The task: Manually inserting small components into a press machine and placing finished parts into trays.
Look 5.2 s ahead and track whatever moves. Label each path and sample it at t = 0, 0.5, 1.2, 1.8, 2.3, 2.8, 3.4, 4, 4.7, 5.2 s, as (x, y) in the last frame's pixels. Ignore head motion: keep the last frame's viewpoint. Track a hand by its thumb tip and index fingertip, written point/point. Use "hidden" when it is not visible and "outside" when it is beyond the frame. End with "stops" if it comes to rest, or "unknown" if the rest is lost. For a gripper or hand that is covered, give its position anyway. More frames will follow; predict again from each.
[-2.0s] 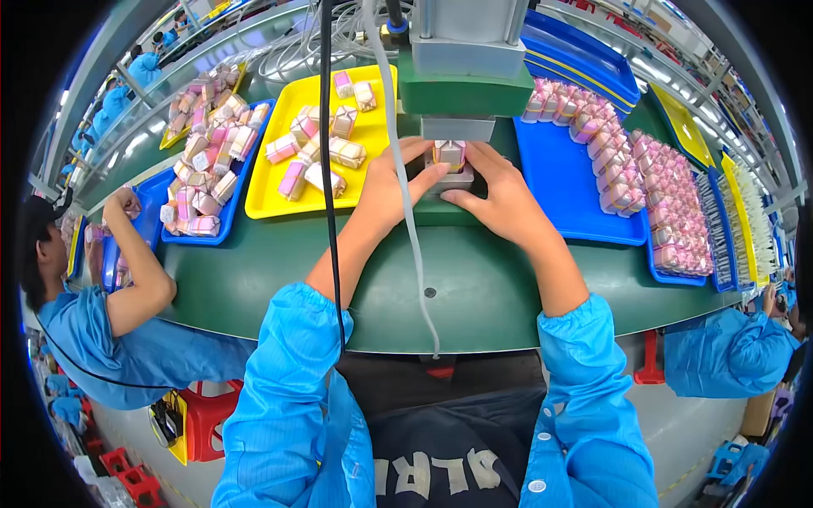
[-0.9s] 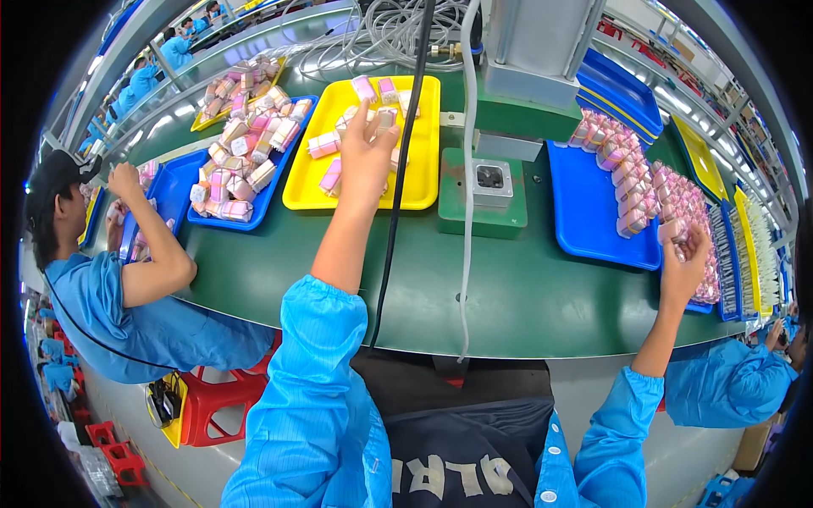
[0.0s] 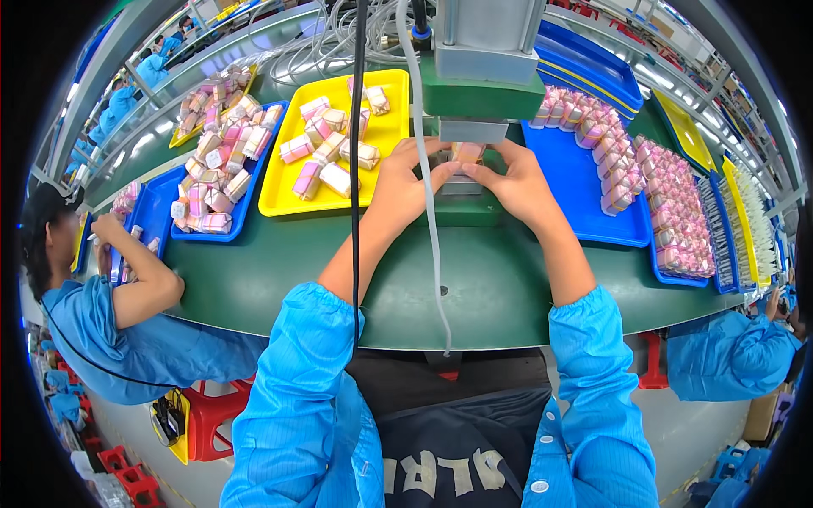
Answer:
pink and white wrapped component: (466, 154) (463, 169) (462, 156) (462, 157) (326, 112) (337, 114) stops
pink and white wrapped component: (616, 199) (616, 199) (616, 199) (616, 199) (620, 197) (483, 159) (462, 169) (460, 163) (444, 147) (342, 105)
pink and white wrapped component: hidden hidden hidden hidden hidden (632, 188) (632, 188) (632, 188) (637, 191) (540, 167)
left hand: (456, 168)/(448, 143) (460, 174)/(457, 151) (458, 170)/(453, 150) (459, 165)/(450, 147) (348, 130)/(330, 97) (400, 147)/(407, 116) (461, 169)/(458, 150) (458, 170)/(457, 154) (445, 145)/(441, 135) (356, 116)/(327, 108)
right hand: (467, 168)/(468, 141) (460, 191)/(463, 151) (458, 196)/(463, 151) (481, 182)/(493, 131) (608, 196)/(642, 183) (484, 166)/(490, 137) (458, 188)/(464, 149) (453, 198)/(461, 156) (628, 198)/(643, 178) (546, 175)/(554, 150)

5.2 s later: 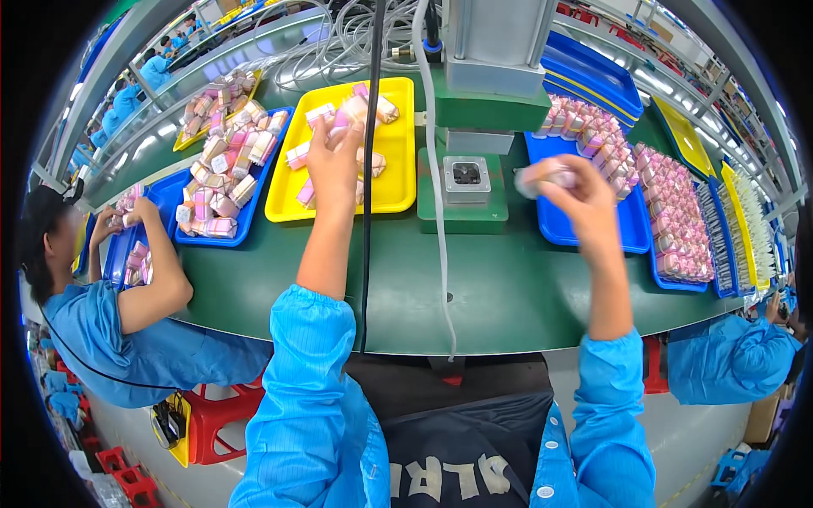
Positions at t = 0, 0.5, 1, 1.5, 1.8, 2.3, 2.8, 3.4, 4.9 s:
pink and white wrapped component: (349, 113) (365, 125) stops
pink and white wrapped component: (544, 178) (463, 166) (469, 167) (469, 179) (470, 170) (467, 178) (381, 127) (291, 191) (291, 191)
pink and white wrapped component: hidden (614, 192) (614, 192) (614, 192) (614, 192) (614, 192) (622, 185) (533, 173) (468, 167)
left hand: (363, 125)/(334, 116) (444, 160)/(441, 136) (472, 175)/(464, 153) (470, 179)/(465, 160) (467, 181)/(463, 158) (465, 181)/(461, 161) (409, 145)/(392, 124) (396, 148)/(391, 121) (465, 177)/(460, 159)
right hand: (549, 184)/(557, 160) (462, 176)/(474, 146) (470, 190)/(480, 159) (466, 202)/(472, 166) (465, 204)/(470, 163) (465, 206)/(470, 160) (594, 181)/(629, 157) (536, 178)/(540, 154) (466, 204)/(471, 157)

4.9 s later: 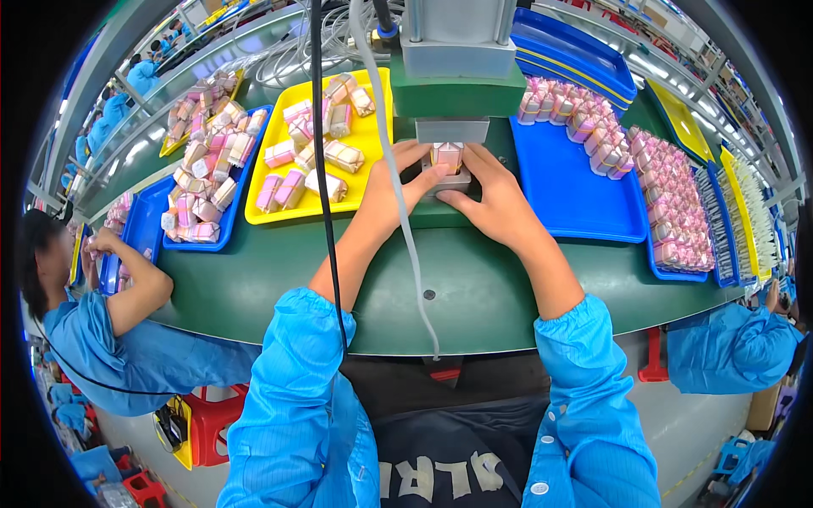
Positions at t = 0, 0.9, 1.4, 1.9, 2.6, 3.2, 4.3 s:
pink and white wrapped component: (446, 157) (440, 168) (393, 132) (325, 129) (362, 129) stops
pink and white wrapped component: (620, 166) (620, 166) (617, 162) (522, 158) (444, 153) (446, 162) (447, 168)
left hand: (444, 169)/(439, 150) (446, 165)/(440, 146) (385, 127)/(399, 131) (344, 126)/(315, 107) (444, 159)/(433, 141) (443, 171)/(439, 152) (437, 175)/(427, 156)
right hand: (446, 197)/(450, 147) (523, 150)/(545, 112) (608, 167)/(624, 143) (527, 171)/(532, 137) (448, 165)/(453, 135) (445, 195)/(449, 151) (448, 200)/(454, 152)

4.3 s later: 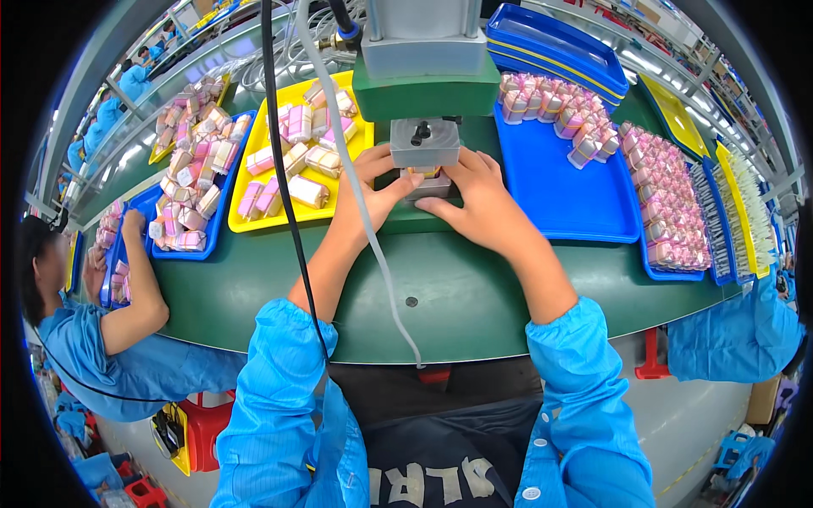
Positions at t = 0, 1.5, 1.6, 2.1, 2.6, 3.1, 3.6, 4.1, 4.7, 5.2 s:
pink and white wrapped component: (583, 152) (422, 159) (423, 158) (425, 170) (425, 168) hidden hidden hidden hidden hidden
pink and white wrapped component: (606, 149) (606, 149) (606, 149) (606, 149) (613, 141) (619, 136) (423, 158) (423, 163) (424, 173) (414, 164)
left hand: (416, 178)/(407, 159) (421, 158)/(416, 141) (424, 163)/(417, 147) (428, 174)/(426, 155) (413, 173)/(408, 155) (294, 142)/(260, 106) (408, 158)/(408, 142) (420, 173)/(412, 151) (418, 178)/(416, 157) (409, 166)/(398, 146)
right hand: (429, 204)/(435, 154) (426, 164)/(429, 140) (428, 174)/(432, 144) (425, 199)/(428, 154) (559, 130)/(580, 102) (598, 139)/(615, 129) (423, 169)/(428, 142) (429, 193)/(430, 152) (429, 199)/(429, 155) (444, 188)/(453, 139)

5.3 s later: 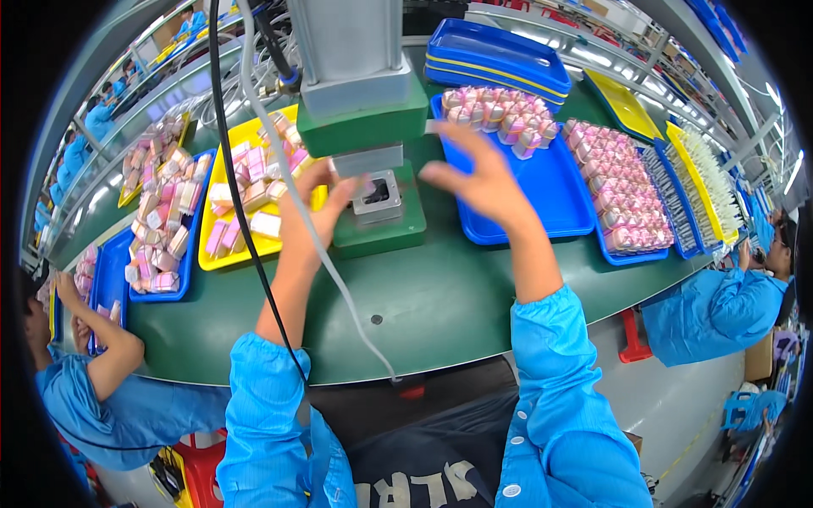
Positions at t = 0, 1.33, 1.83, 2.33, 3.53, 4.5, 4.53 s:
pink and white wrapped component: (526, 144) (378, 183) (377, 195) (345, 183) hidden hidden hidden
pink and white wrapped component: hidden (510, 131) (510, 131) (519, 125) (370, 184) (372, 185) (373, 194)
left hand: (345, 183)/(333, 166) (374, 192)/(361, 174) (373, 201)/(369, 180) (353, 185)/(340, 165) (376, 185)/(367, 164) (376, 199)/(374, 178) (377, 201)/(374, 178)
right hand: (435, 174)/(448, 134) (387, 206)/(388, 172) (386, 219)/(384, 180) (497, 133)/(510, 102) (390, 187)/(385, 167) (386, 222)/(379, 176) (386, 223)/(379, 177)

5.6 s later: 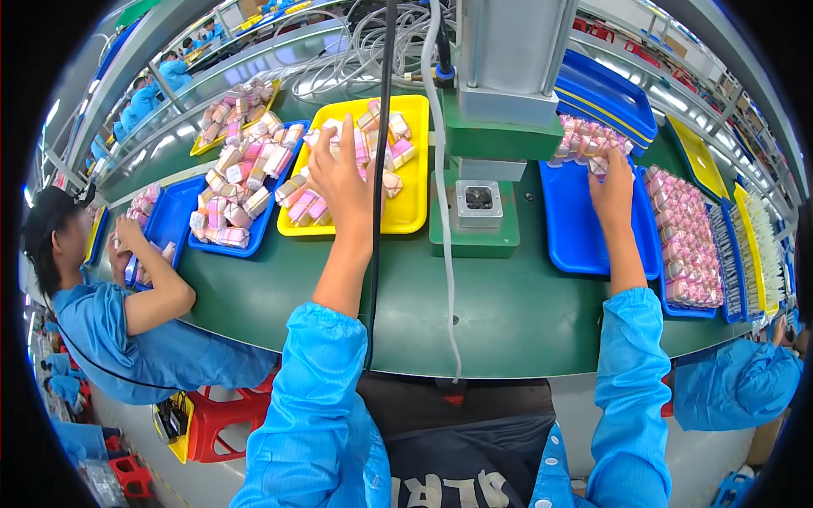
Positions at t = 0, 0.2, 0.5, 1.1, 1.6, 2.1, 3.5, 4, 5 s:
pink and white wrapped component: (600, 163) (520, 186) (474, 192) (481, 208) (473, 207) (342, 137) hidden hidden hidden
pink and white wrapped component: hidden hidden (555, 151) (555, 151) (555, 151) (555, 151) (474, 189) (473, 189) (474, 204)
left hand: (372, 159)/(354, 121) (409, 174)/(400, 136) (464, 193)/(457, 169) (468, 207)/(464, 181) (471, 208)/(465, 184) (367, 159)/(335, 130) (480, 186)/(475, 176) (468, 193)/(462, 179) (472, 209)/(468, 187)
right hand: (587, 172)/(599, 147) (527, 192)/(538, 149) (480, 201)/(478, 165) (474, 221)/(478, 186) (473, 229)/(476, 191) (544, 167)/(563, 136) (488, 196)/(485, 174) (484, 202)/(488, 181) (479, 227)/(483, 188)

